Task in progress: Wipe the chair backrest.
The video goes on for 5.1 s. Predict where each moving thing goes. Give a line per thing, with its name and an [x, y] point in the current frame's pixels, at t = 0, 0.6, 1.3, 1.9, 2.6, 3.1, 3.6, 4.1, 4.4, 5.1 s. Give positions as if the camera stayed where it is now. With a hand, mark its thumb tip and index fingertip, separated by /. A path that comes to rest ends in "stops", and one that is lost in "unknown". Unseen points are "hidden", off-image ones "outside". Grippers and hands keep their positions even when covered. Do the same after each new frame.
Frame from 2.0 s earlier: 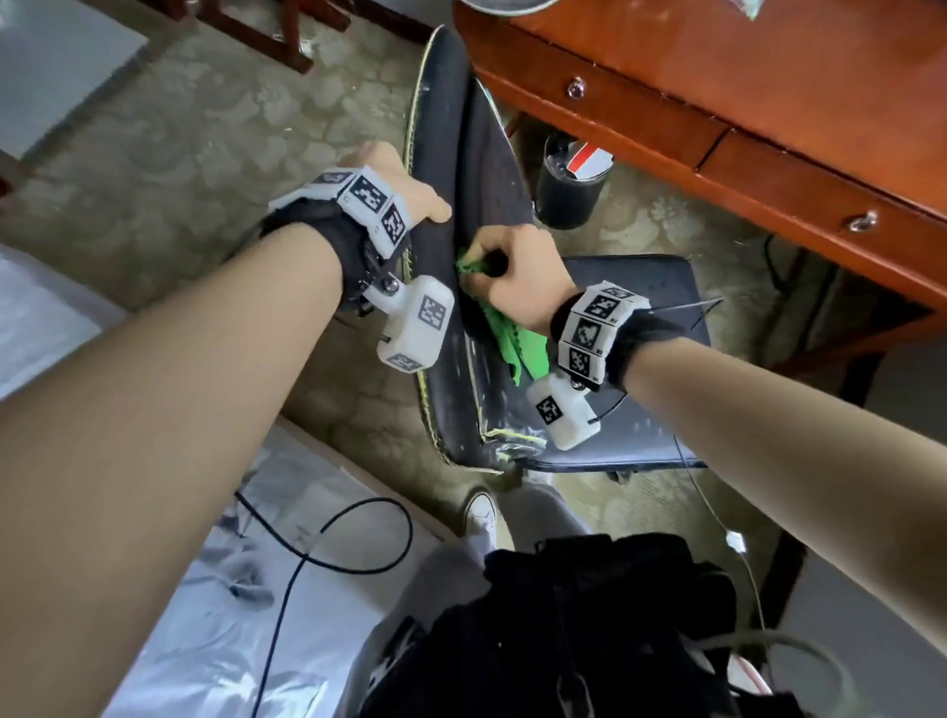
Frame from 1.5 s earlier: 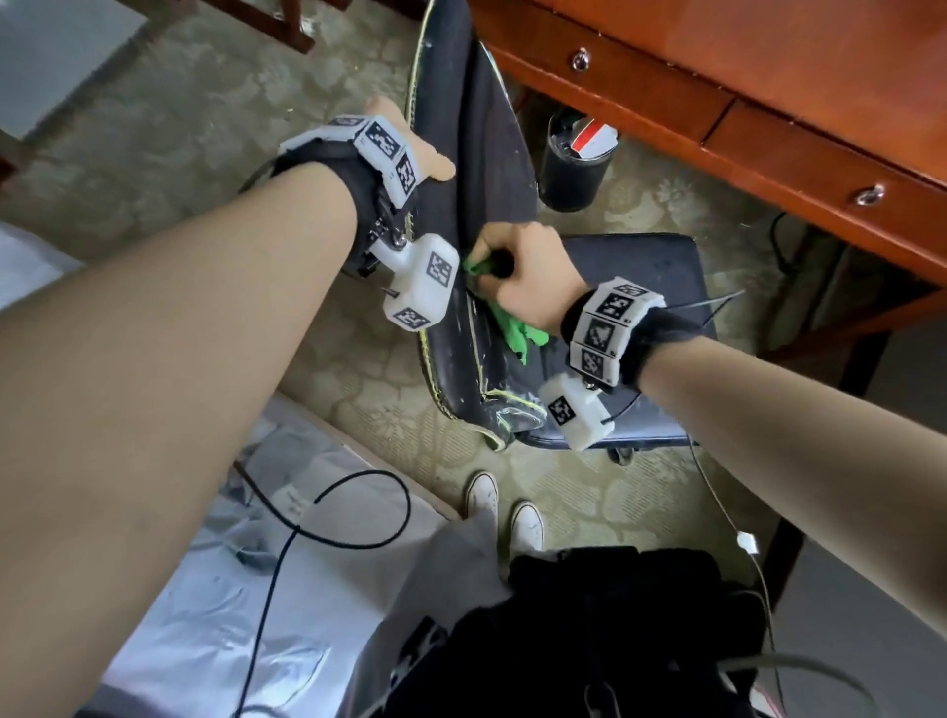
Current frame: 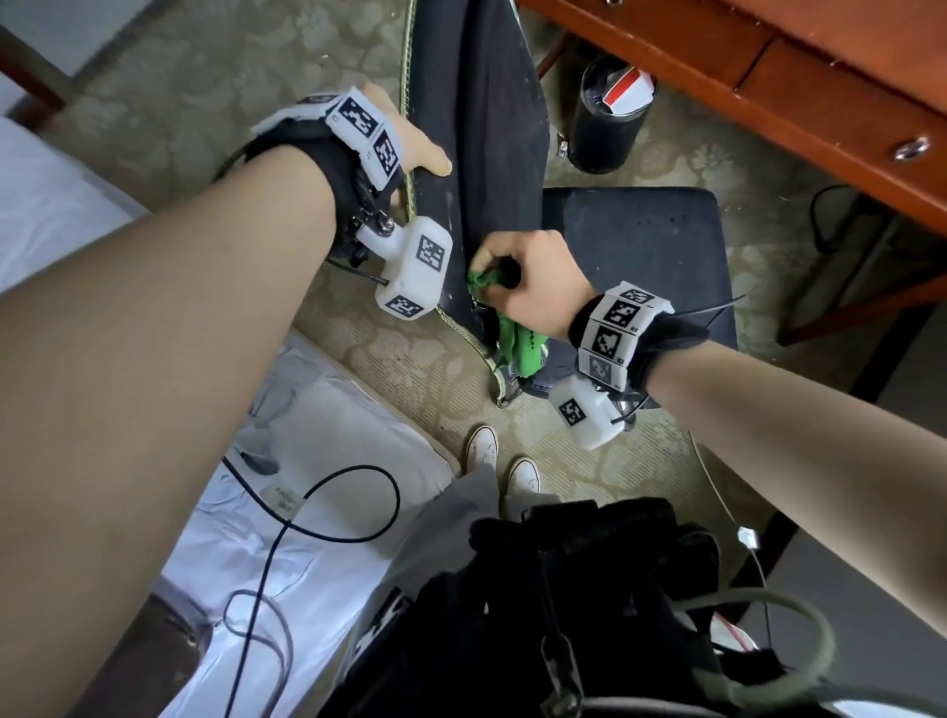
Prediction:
green cleaning cloth: [512, 327] [515, 339] [511, 353] [511, 355] [533, 357] [539, 360] [548, 371] [558, 381] [563, 384] [582, 399]
left hand: [474, 167]/[388, 156] [476, 166]/[402, 167] [488, 293]/[448, 276] [513, 309]/[489, 327] [506, 312]/[494, 336] [510, 313]/[495, 345] [507, 311]/[500, 342] [511, 349]/[502, 381] [568, 404]/[552, 372] [562, 379]/[556, 379]
right hand: [495, 287]/[480, 279] [500, 304]/[489, 297] [505, 317]/[509, 316] [516, 324]/[517, 323] [538, 340]/[527, 332] [544, 345]/[540, 339] [550, 351]/[545, 345] [570, 360]/[561, 356] [574, 370]/[562, 366] [602, 398]/[599, 402]

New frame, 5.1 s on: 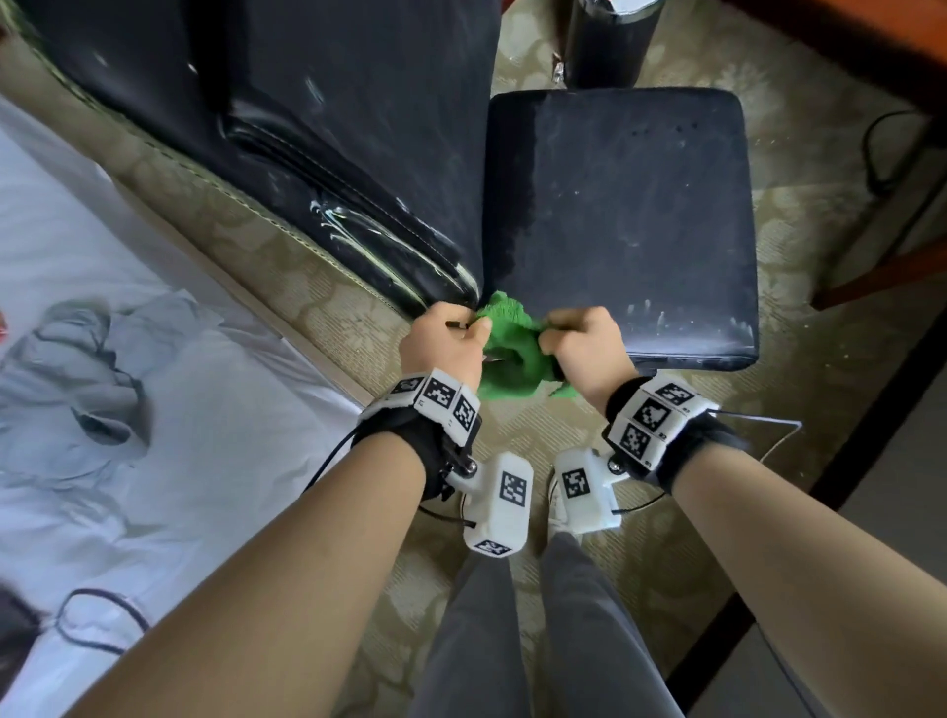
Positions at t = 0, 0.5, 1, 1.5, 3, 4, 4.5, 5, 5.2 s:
green cleaning cloth: [513, 348] [444, 201] [475, 251] [465, 265] [425, 243] [431, 252] [416, 252] [407, 252] [427, 272]
left hand: [487, 319]/[479, 320] [375, 256]/[326, 252] [394, 235]/[355, 256] [407, 207]/[388, 234] [344, 281]/[317, 288] [367, 187]/[362, 238] [363, 184]/[365, 224] stops
right hand: [541, 346]/[538, 353] [420, 266]/[409, 233] [467, 296]/[458, 302] [457, 308]/[444, 286] [448, 264]/[426, 229] [448, 257]/[442, 246] [427, 237]/[431, 218] [421, 222]/[418, 232] [450, 241]/[443, 254]

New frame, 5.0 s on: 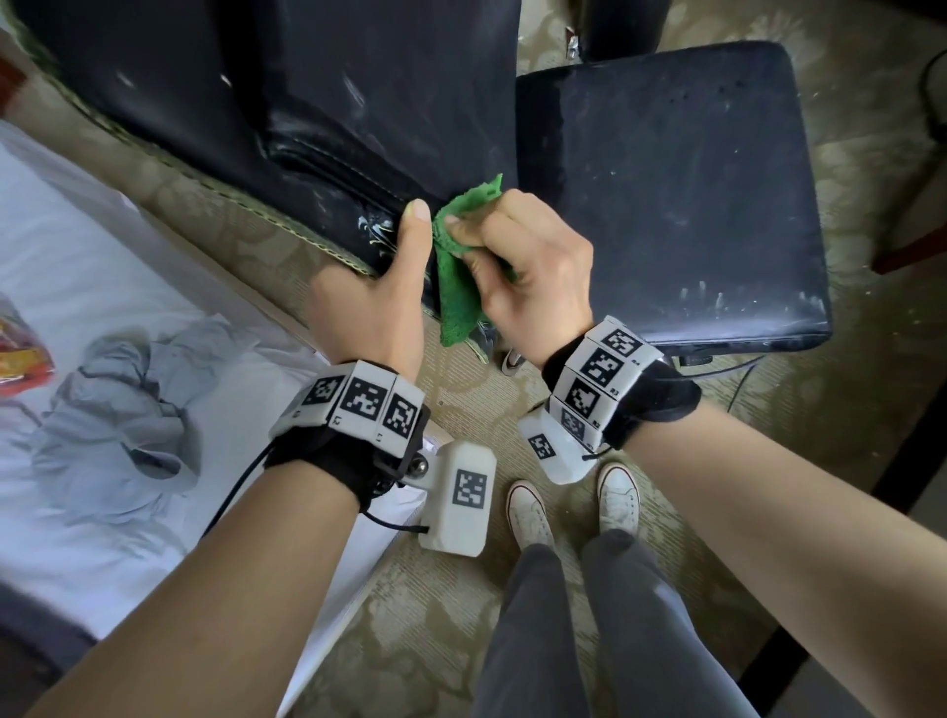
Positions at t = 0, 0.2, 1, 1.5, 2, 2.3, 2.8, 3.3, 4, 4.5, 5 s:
green cleaning cloth: [459, 258] [478, 277] [550, 296] [532, 287] [556, 304] [540, 298] [539, 299] [545, 325] [537, 331] [529, 338] [535, 348]
left hand: [413, 194]/[414, 238] [412, 191]/[408, 235] [489, 252]/[456, 270] [485, 256]/[445, 261] [505, 266]/[421, 259] [504, 272]/[441, 277] [499, 269]/[420, 265] [520, 283]/[437, 283] [512, 283]/[486, 291] [515, 285]/[466, 295] [483, 330]/[437, 309]
right hand: [472, 223]/[469, 234] [501, 241]/[495, 256] [549, 267]/[549, 266] [528, 278]/[528, 275] [548, 262]/[541, 271] [531, 279]/[537, 270] [535, 291]/[543, 276] [539, 300]/[540, 297] [527, 319]/[523, 315] [523, 323]/[514, 323] [536, 327]/[540, 328]

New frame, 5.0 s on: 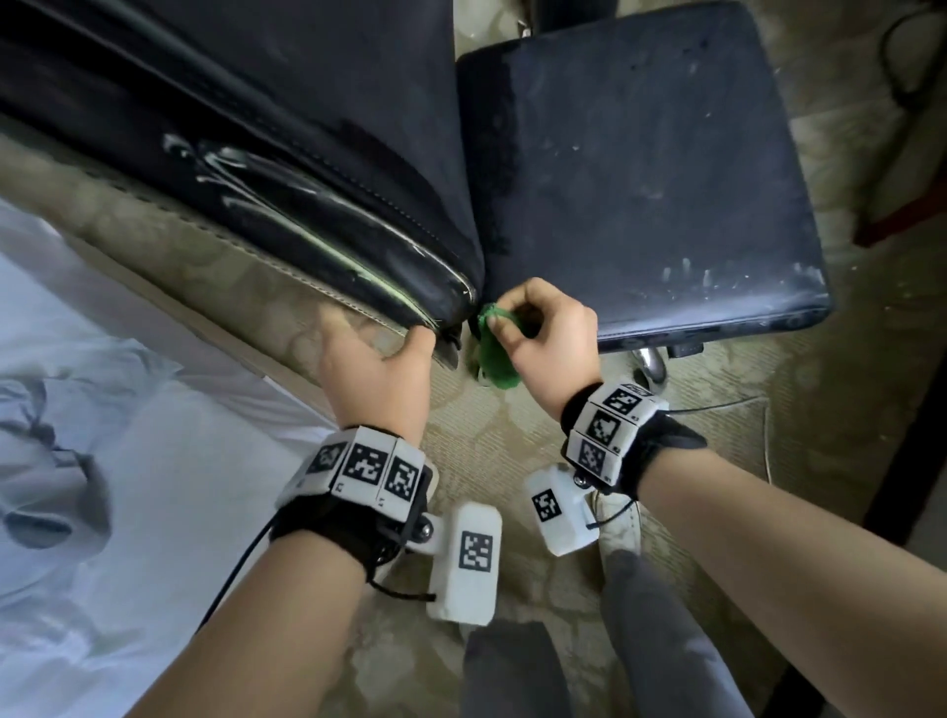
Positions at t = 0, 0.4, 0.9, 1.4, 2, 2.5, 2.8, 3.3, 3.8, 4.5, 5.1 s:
green cleaning cloth: [499, 345] [474, 358] [458, 356] [459, 357] [467, 360] [462, 361] [449, 351] [429, 352] [436, 354] [407, 354] [378, 363]
left hand: [427, 325]/[370, 304] [398, 309]/[371, 308] [402, 300]/[368, 308] [410, 308]/[380, 316] [420, 311]/[379, 320] [419, 308]/[393, 317] [427, 313]/[401, 322] [382, 279]/[353, 293] [378, 279]/[344, 287] [378, 276]/[351, 280] [339, 270]/[309, 281]
right hand: [497, 319]/[503, 320] [487, 310]/[496, 315] [471, 298]/[483, 310] [475, 302]/[475, 309] [491, 316]/[491, 296] [489, 307]/[482, 287] [478, 295]/[470, 274] [457, 280]/[448, 262] [466, 283]/[454, 263] [426, 265]/[409, 248] [385, 243]/[371, 227]

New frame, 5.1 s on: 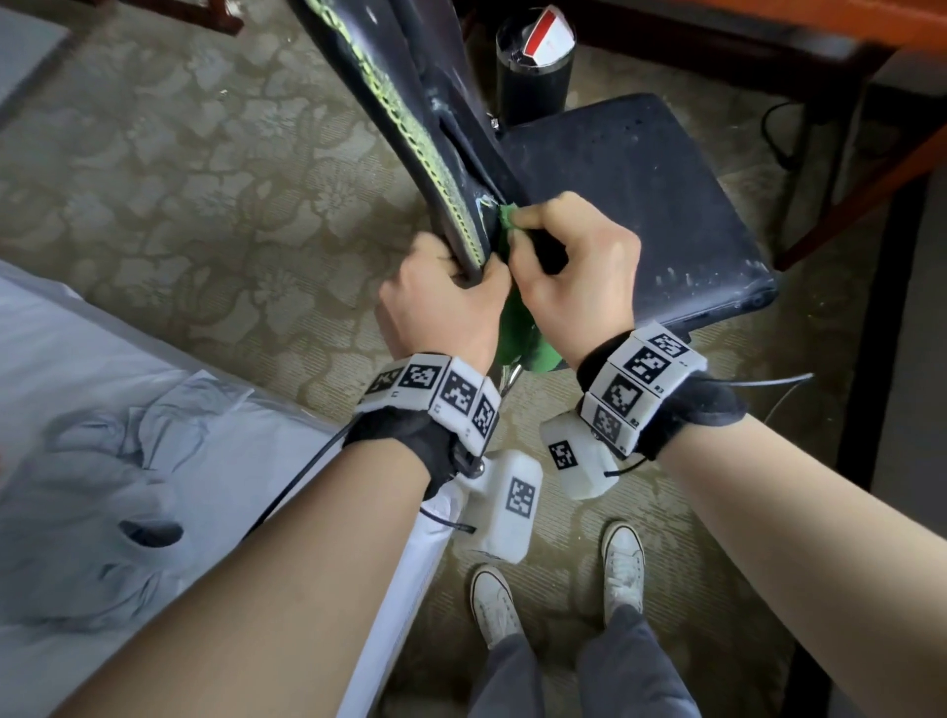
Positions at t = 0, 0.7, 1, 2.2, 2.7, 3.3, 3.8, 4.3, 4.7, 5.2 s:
green cleaning cloth: [518, 314] [522, 313] [528, 312] [506, 305] [513, 298] [528, 311] [509, 319] [479, 312] [487, 294] [483, 320]
left hand: [495, 252]/[468, 264] [490, 255]/[465, 261] [496, 248]/[469, 261] [469, 272]/[466, 246] [469, 264]/[464, 243] [478, 205]/[457, 247] [481, 207]/[460, 245] [438, 210]/[432, 231] [453, 210]/[443, 240] [458, 208]/[445, 259]
right hand: [529, 232]/[519, 223] [521, 216]/[505, 201] [531, 228]/[516, 215] [526, 221]/[507, 209] [503, 195]/[497, 201] [502, 210]/[496, 207] [505, 207]/[499, 211] [486, 216]/[475, 213] [484, 263]/[482, 232] [494, 279]/[482, 271]

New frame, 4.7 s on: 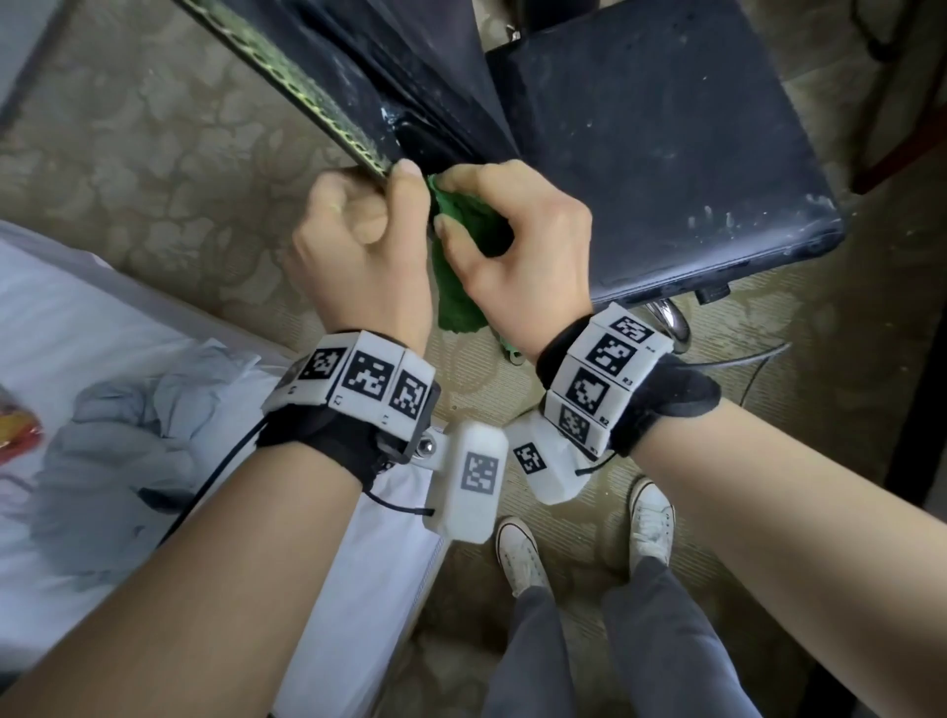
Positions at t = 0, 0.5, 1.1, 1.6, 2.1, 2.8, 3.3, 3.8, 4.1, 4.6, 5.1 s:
green cleaning cloth: [460, 255] [465, 284] [460, 278] [501, 297] [489, 306] [484, 320] [526, 336] [503, 332] [500, 322] [497, 303] [535, 319]
left hand: [398, 154]/[397, 192] [411, 151]/[412, 214] [417, 159]/[418, 224] [453, 205]/[443, 246] [446, 209]/[444, 251] [447, 218]/[446, 257] [481, 243]/[471, 289] [476, 248]/[457, 299] [474, 253]/[461, 297] [473, 252]/[454, 301] [492, 258]/[476, 309]
right hand: [455, 217]/[450, 179] [476, 234]/[462, 225] [466, 218]/[461, 223] [506, 247]/[496, 232] [491, 264]/[484, 267] [502, 278]/[485, 264] [536, 306]/[524, 295] [499, 297]/[500, 298] [501, 290]/[496, 288] [509, 300]/[495, 293] [541, 281]/[542, 285]

